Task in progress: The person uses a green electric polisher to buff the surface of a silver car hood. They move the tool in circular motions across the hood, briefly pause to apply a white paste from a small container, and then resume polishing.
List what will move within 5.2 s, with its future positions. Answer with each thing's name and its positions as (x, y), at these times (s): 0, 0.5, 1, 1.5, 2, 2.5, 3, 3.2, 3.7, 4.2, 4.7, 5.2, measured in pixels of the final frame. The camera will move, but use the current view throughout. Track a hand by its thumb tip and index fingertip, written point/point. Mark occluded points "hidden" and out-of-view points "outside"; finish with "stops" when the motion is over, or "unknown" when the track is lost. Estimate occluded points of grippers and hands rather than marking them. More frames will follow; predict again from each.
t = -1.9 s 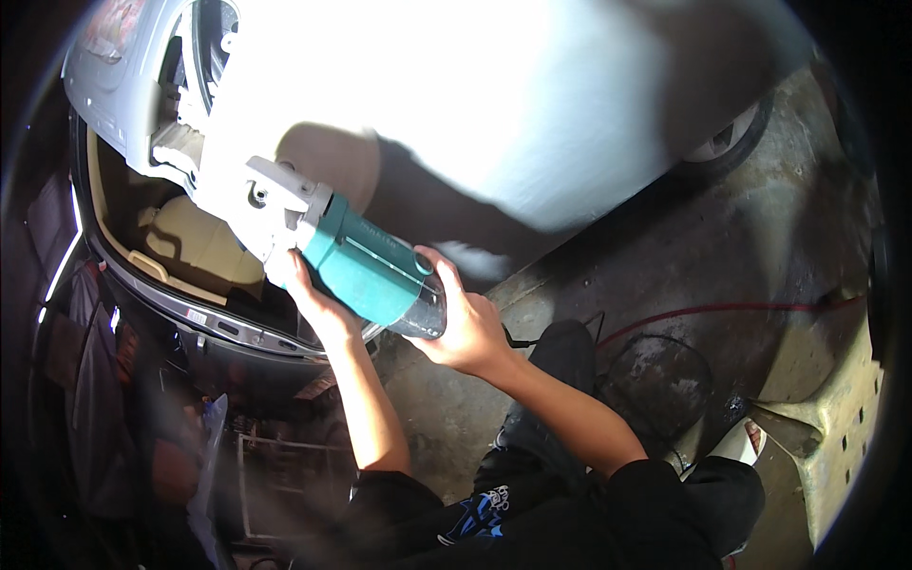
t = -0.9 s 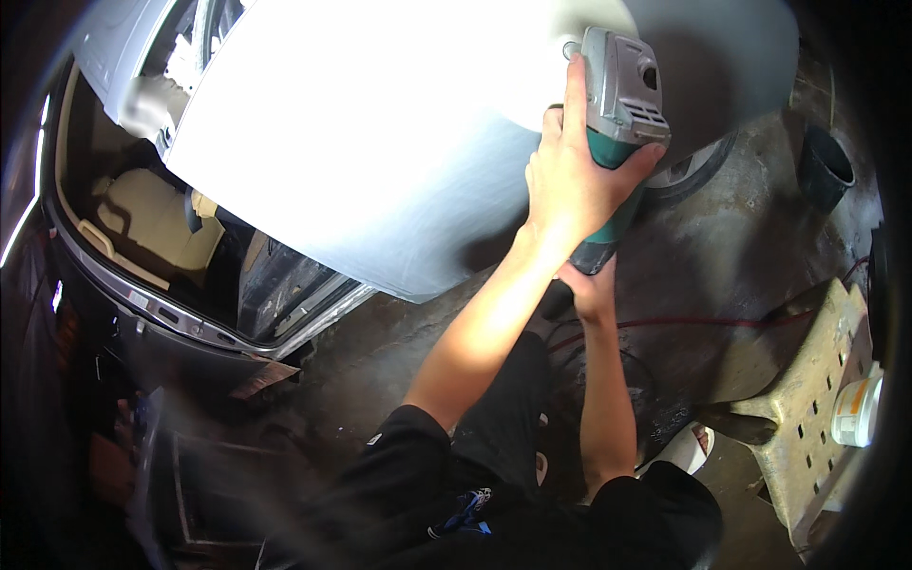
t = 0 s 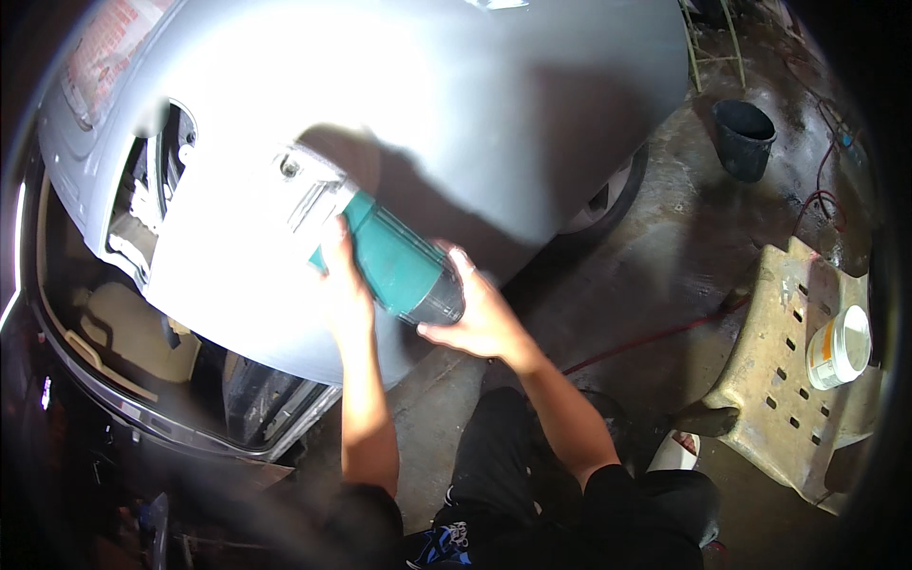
green electric polisher: (370, 239) (570, 64) (353, 250) (316, 268) (491, 103) (275, 326) (278, 320) (271, 261) (297, 373) (466, 182) (330, 314) (343, 268)
left hand: (336, 225)/(325, 220) (603, 35)/outside (319, 227)/(246, 205) (258, 263)/(260, 236) (503, 49)/(403, 12) (228, 332)/(196, 309) (218, 319)/(208, 292) (206, 248)/(192, 223) (266, 393)/(236, 369) (429, 130)/(369, 98) (287, 311)/(261, 289) (294, 261)/(265, 249)
right hand: (424, 326)/(436, 242) (545, 167)/(557, 136) (394, 350)/(420, 263) (388, 360)/(398, 256) (469, 214)/(515, 149) (345, 406)/(347, 311) (349, 399)/(350, 303) (336, 368)/(355, 259) (382, 431)/(351, 342) (437, 288)/(499, 214) (375, 390)/(398, 306) (408, 348)/(420, 251)

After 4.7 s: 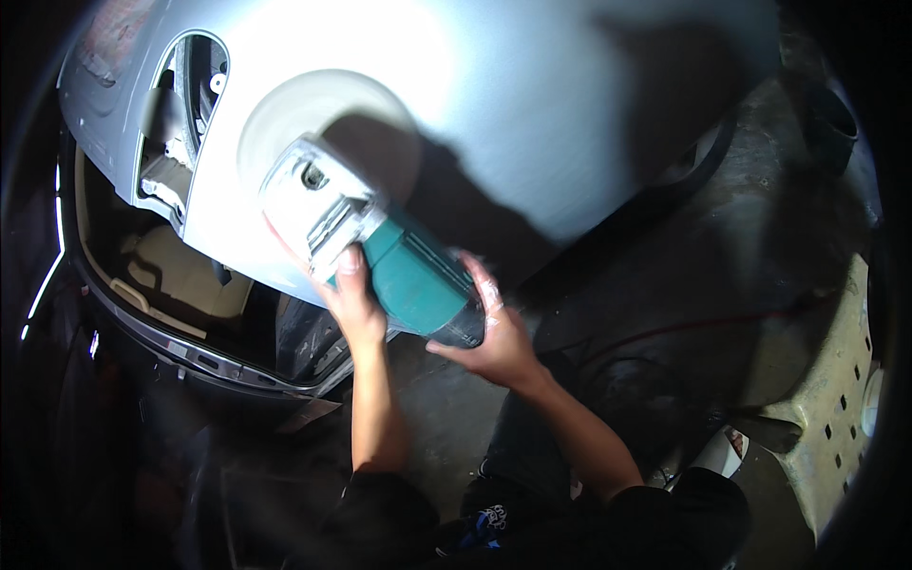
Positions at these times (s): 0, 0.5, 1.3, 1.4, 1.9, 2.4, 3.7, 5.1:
green electric polisher: (388, 254) (406, 201) outside (538, 32) (372, 252) (695, 35) (348, 198) (440, 204)
left hand: (336, 250)/(309, 225) (345, 192)/(314, 180) outside outside (318, 269)/(279, 264) (730, 38)/outside (253, 187)/(257, 162) (442, 200)/(346, 155)
right hand: (434, 342)/(468, 248) (477, 299)/(500, 186) (604, 133)/(638, 73) (545, 180)/(602, 88) (471, 322)/(445, 215) (657, 153)/(676, 120) (424, 308)/(445, 198) (477, 322)/(518, 229)

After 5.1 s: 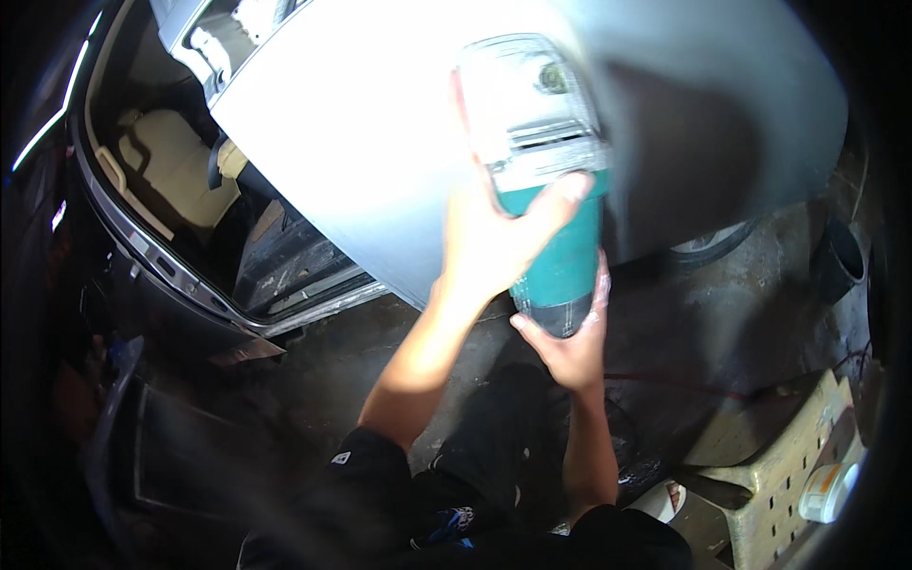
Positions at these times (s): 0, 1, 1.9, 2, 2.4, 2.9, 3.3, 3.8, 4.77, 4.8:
green electric polisher: (549, 185) (389, 263) (388, 145) (414, 194) (479, 105) (450, 213) (537, 156) (544, 144) (359, 264) (365, 256)
left hand: (583, 185)/(476, 90) (316, 251)/(318, 210) (289, 121)/(301, 101) (321, 184)/(309, 158) (386, 53)/(380, 44) (362, 202)/(374, 165) (454, 110)/(445, 88) (444, 77)/(444, 62) (285, 271)/(294, 231) (291, 264)/(299, 226)
right hand: (519, 315)/(594, 241) (492, 361)/(489, 246) (486, 290)/(503, 145) (508, 321)/(518, 188) (545, 264)/(587, 123) (559, 312)/(557, 192) (609, 305)/(632, 176) (626, 304)/(642, 161) (449, 344)/(451, 248) (451, 343)/(460, 247)

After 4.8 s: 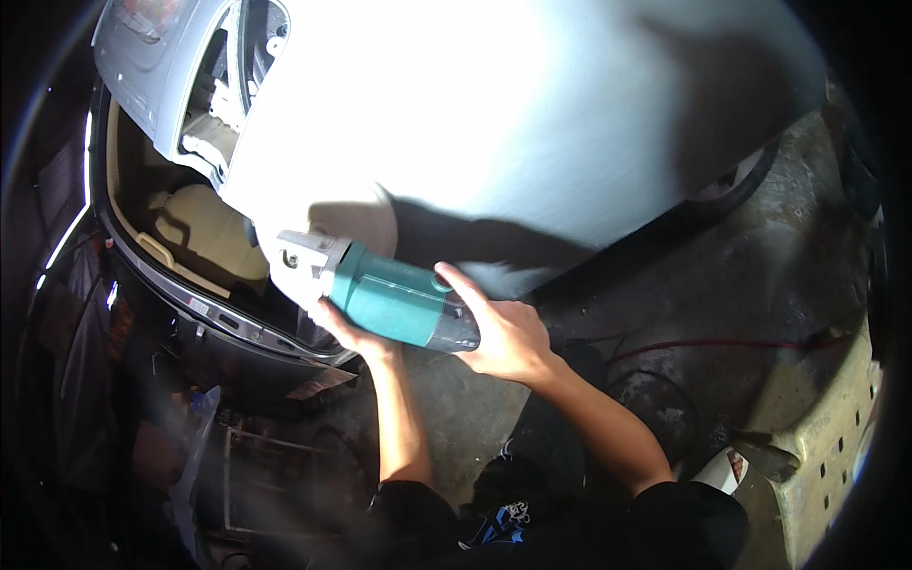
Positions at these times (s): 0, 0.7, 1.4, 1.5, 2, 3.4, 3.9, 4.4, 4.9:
green electric polisher: (370, 288) (538, 160) (338, 281) (352, 244) (376, 217) (674, 137) (437, 308) (489, 118) (543, 62)
left hand: (314, 307)/(317, 274) (537, 137)/(453, 77) (276, 286)/(270, 257) (276, 237)/(266, 208) (299, 220)/(288, 184) (709, 155)/(619, 40) (407, 321)/(371, 295) (428, 88)/(376, 61) outside
right hand: (462, 345)/(446, 262) (514, 284)/(576, 208) (403, 352)/(414, 269) (405, 332)/(434, 241) (422, 314)/(465, 224) (603, 259)/(633, 222) (477, 359)/(494, 292) (522, 244)/(574, 141) (527, 207)/(584, 118)

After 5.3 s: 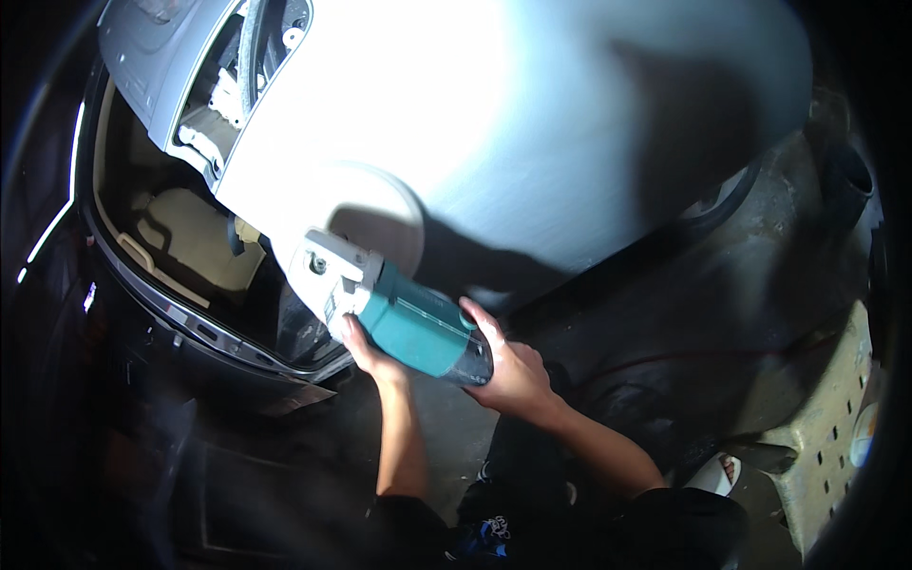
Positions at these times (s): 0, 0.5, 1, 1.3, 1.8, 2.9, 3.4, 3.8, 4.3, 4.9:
green electric polisher: (399, 313) (356, 236) (402, 203) (416, 264) (525, 98) (396, 283) (692, 80) (726, 102) (456, 220) (475, 258)
left hand: (336, 325)/(341, 295) (272, 239)/(269, 209) (309, 189)/(313, 159) (341, 260)/(336, 237) (484, 44)/(405, 44) (331, 295)/(344, 255) (721, 35)/outside (766, 79)/(699, 9) (434, 201)/(348, 169) (433, 251)/(428, 230)
right hand: (463, 384)/(472, 300) (452, 328)/(450, 223) (485, 312)/(499, 199) (506, 346)/(505, 248) (570, 243)/(606, 135) (478, 349)/(479, 254) (651, 182)/(677, 138) (675, 185)/(696, 160) (480, 321)/(527, 236) (516, 331)/(544, 245)

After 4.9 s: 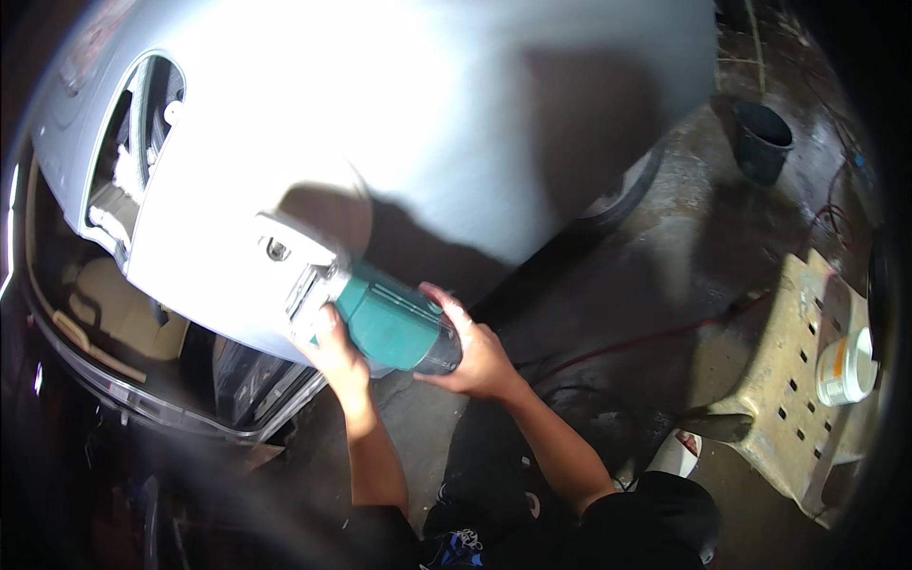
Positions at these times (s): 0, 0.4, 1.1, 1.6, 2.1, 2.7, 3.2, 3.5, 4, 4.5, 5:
green electric polisher: (363, 306) (622, 108) (371, 294) (318, 207) (522, 7) (256, 326) (330, 143) (321, 166) (288, 310) (345, 347) (250, 312)
left hand: (321, 307)/(317, 285) (659, 89)/(587, 3) (351, 299)/(253, 261) (265, 194)/(207, 196) outside (207, 346)/(200, 313) (259, 109)/(195, 159) (251, 144)/(198, 184) (241, 315)/(230, 297) (309, 371)/(293, 349) (237, 340)/(233, 319)
right hand: (420, 370)/(429, 281) (561, 208)/(585, 169) (411, 389)/(437, 297) (404, 339)/(419, 189) (514, 134)/(555, 74) (368, 396)/(321, 276) (453, 304)/(452, 116) (448, 320)/(439, 129) (413, 380)/(364, 250) (453, 407)/(403, 302) (376, 390)/(252, 226)

